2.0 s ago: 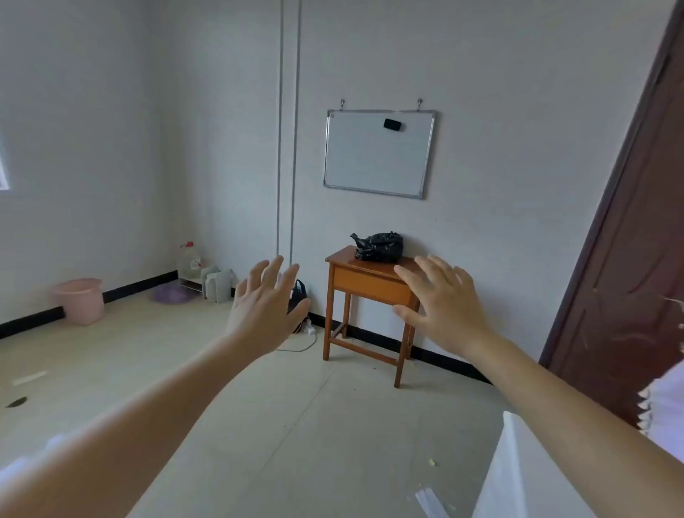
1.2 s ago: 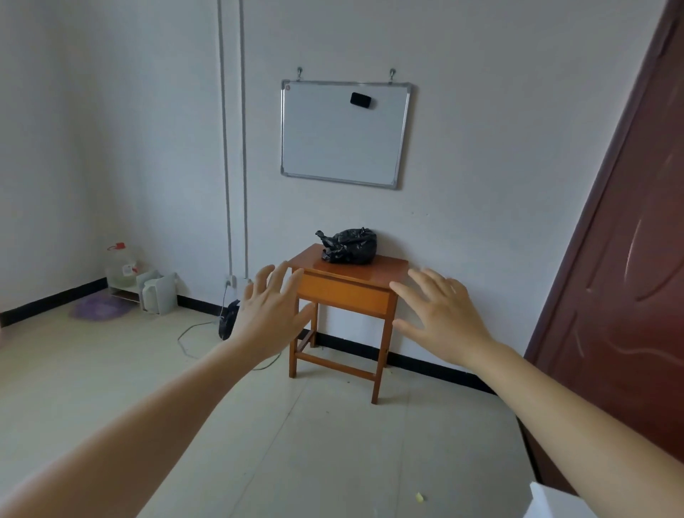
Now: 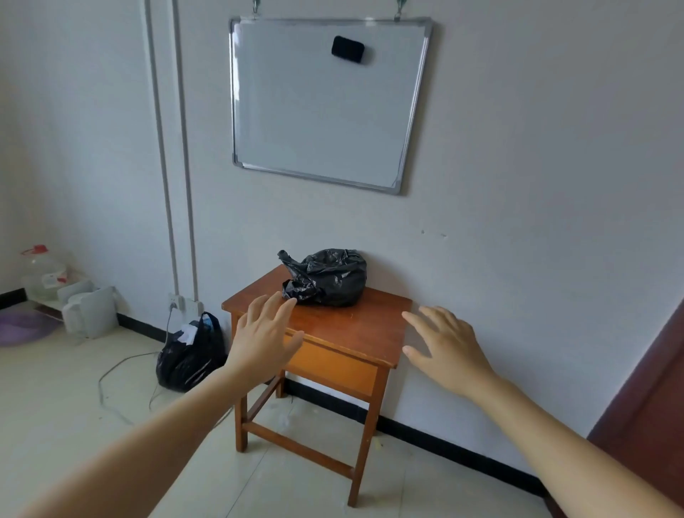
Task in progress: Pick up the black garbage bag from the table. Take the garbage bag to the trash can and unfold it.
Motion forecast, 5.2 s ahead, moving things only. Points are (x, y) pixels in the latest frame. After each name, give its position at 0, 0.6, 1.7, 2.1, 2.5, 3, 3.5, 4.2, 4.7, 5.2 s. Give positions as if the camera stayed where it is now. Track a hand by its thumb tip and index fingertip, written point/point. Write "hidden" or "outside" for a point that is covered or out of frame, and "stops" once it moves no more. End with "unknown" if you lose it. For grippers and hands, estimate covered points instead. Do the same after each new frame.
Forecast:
black garbage bag: (327, 278) (327, 278) (327, 278) (316, 281) (306, 267) (254, 303) (191, 374) (101, 326) outside outside
left hand: (303, 327)/(296, 293) (331, 259)/(323, 240) (310, 298)/(313, 280) (301, 283)/(301, 282) (290, 274)/(286, 274) (211, 293)/(217, 299) (25, 389)/(41, 393) (19, 324)/(11, 340) outside outside
right hand: (403, 342)/(402, 306) (391, 268)/(388, 251) (329, 288)/(323, 258) (334, 292)/(323, 276) (316, 274)/(300, 257) (260, 271)/(256, 273) (195, 303)/(195, 307) (95, 274)/(92, 277) (3, 252)/(5, 256) outside

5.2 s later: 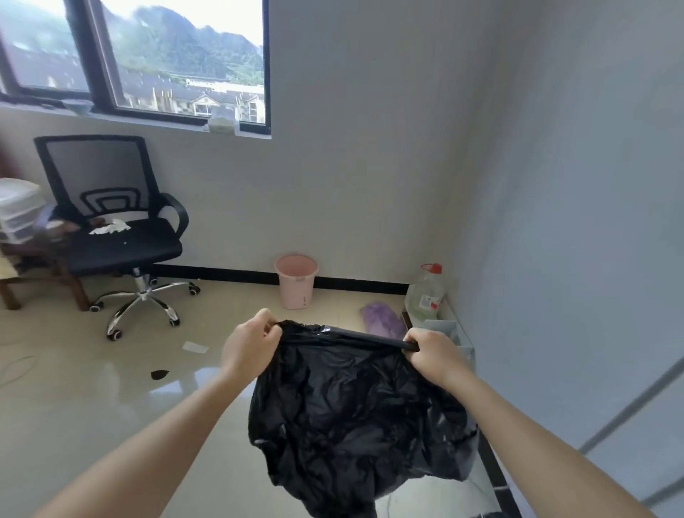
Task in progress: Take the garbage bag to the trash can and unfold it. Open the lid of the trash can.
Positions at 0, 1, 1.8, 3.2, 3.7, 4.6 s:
black garbage bag: (358, 411) (303, 257) (280, 233) (290, 291) stops
left hand: (273, 324)/(276, 332) (276, 246)/(280, 243) (256, 225)/(257, 230) (295, 309)/(289, 302) (290, 300)/(288, 300) (281, 289)/(275, 274)
right hand: (407, 347)/(402, 347) (325, 237)/(320, 236) (299, 227)/(295, 225) (301, 294)/(307, 292) (306, 296)/(307, 299) (291, 282)/(286, 278)

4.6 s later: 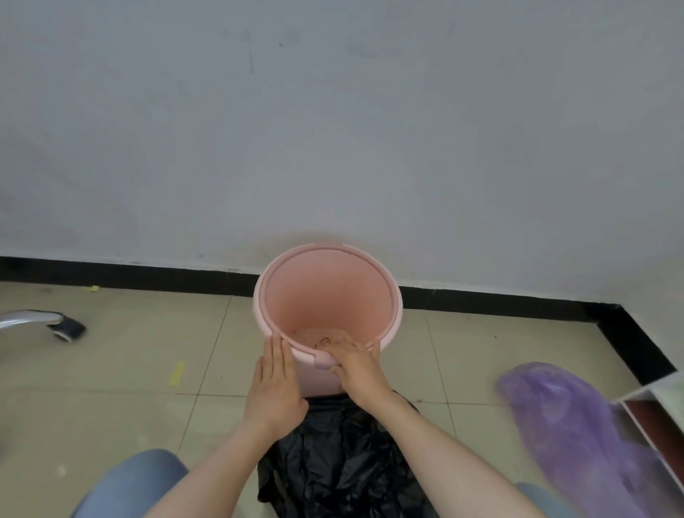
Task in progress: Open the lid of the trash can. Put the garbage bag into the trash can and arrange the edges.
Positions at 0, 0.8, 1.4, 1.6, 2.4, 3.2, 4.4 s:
black garbage bag: (342, 457) (342, 457) (342, 457) (342, 457) (342, 457) (349, 486) (410, 333)
pink ring lid of the trash can: (328, 301) (328, 234) (325, 183) stops
left hand: (302, 390)/(278, 338) (295, 385)/(287, 330) (291, 384)/(291, 329) (291, 388)/(291, 333) (301, 387)/(281, 339) (368, 490)/(358, 444) (367, 282)/(342, 245)
right hand: (337, 363)/(320, 343) (333, 242)/(324, 219) (332, 165)/(334, 126) (347, 182)/(346, 143) (414, 348)/(416, 322) (396, 422)/(399, 418) (365, 247)/(357, 241)

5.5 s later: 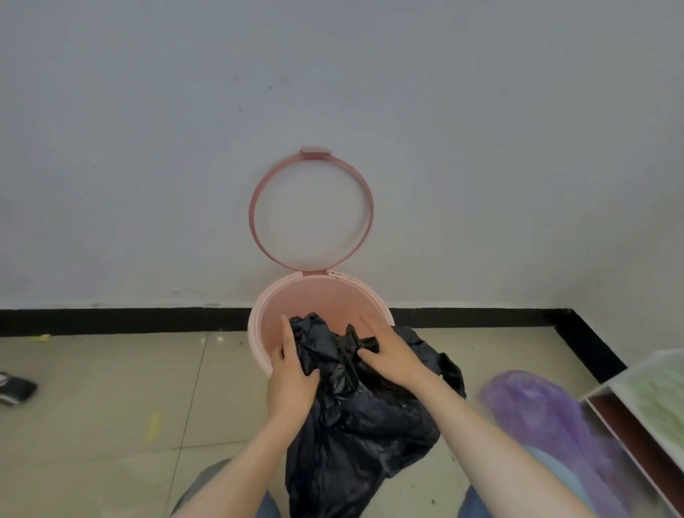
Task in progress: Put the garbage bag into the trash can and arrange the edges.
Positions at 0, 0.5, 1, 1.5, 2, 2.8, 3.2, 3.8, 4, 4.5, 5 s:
black garbage bag: (358, 411) (358, 351) (375, 338) (373, 344) (365, 341) (334, 320) (351, 315) (352, 304) (346, 307) (347, 327) (353, 332)
left hand: (321, 362)/(282, 310) (327, 319)/(285, 291) (298, 331)/(300, 314) (325, 308)/(288, 311) (317, 394)/(309, 341) (304, 384)/(294, 336) (340, 371)/(325, 328) (344, 328)/(349, 312) (344, 333)/(351, 313) (334, 386)/(341, 384) (369, 396)/(354, 410)
right hand: (355, 347)/(358, 308) (373, 335)/(355, 332) (375, 334)/(365, 305) (364, 319)/(366, 326) (376, 385)/(355, 342) (369, 348)/(356, 322) (367, 320)/(358, 289) (389, 325)/(366, 291) (406, 346)/(373, 316) (431, 357)/(406, 337) (411, 346)/(391, 344)

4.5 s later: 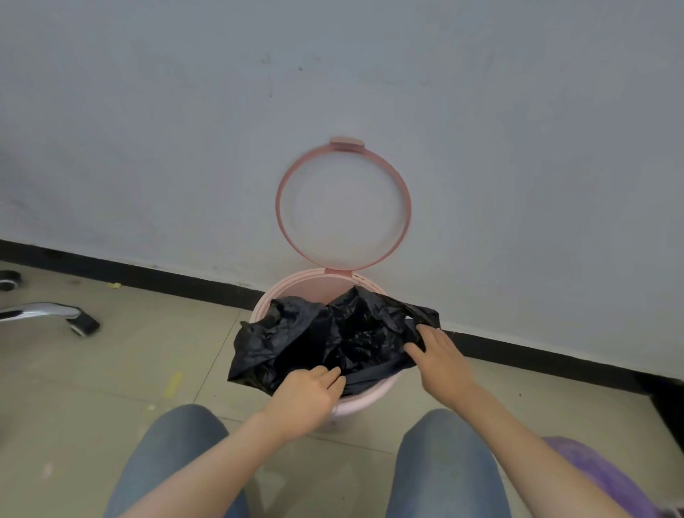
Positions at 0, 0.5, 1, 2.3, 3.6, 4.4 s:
black garbage bag: (331, 342) (333, 352) (333, 352) (333, 357) (343, 384) (319, 383)
left hand: (318, 400)/(327, 399) (349, 423)/(330, 434) (347, 437)/(350, 392) (287, 398)/(237, 370) (275, 396)/(273, 381) (208, 328)/(211, 343)
right hand: (443, 396)/(418, 365) (419, 379)/(396, 369) (414, 353)/(407, 358) (363, 411)/(364, 416) (335, 349)/(318, 324) (314, 308)/(315, 308)

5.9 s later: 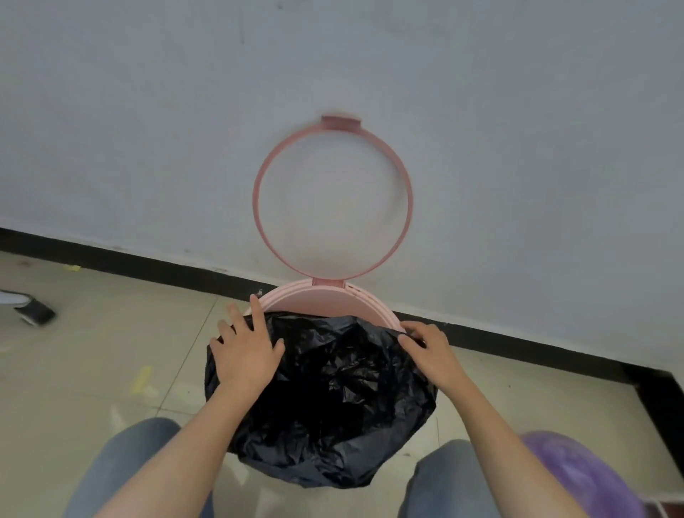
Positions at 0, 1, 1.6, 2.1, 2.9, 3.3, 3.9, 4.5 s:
black garbage bag: (326, 393) (325, 388) (335, 423) (328, 416) (329, 415) (338, 416) (308, 347) (304, 355)
pink trash can: (326, 379) (326, 389) (336, 426) (330, 421) (334, 425) (339, 431) (311, 351) (306, 359)
left hand: (283, 334)/(248, 294) (286, 336)/(239, 309) (252, 345)/(246, 368) (271, 310)/(272, 313) (273, 320)/(270, 329) (280, 393)/(250, 366) (243, 341)/(225, 325) (267, 422)/(222, 372)
right hand: (397, 341)/(395, 326) (403, 299)/(403, 287) (390, 340)/(388, 317) (373, 317)/(367, 313) (371, 318)/(372, 322) (405, 374)/(407, 353) (381, 326)/(399, 313) (379, 437)/(367, 440)

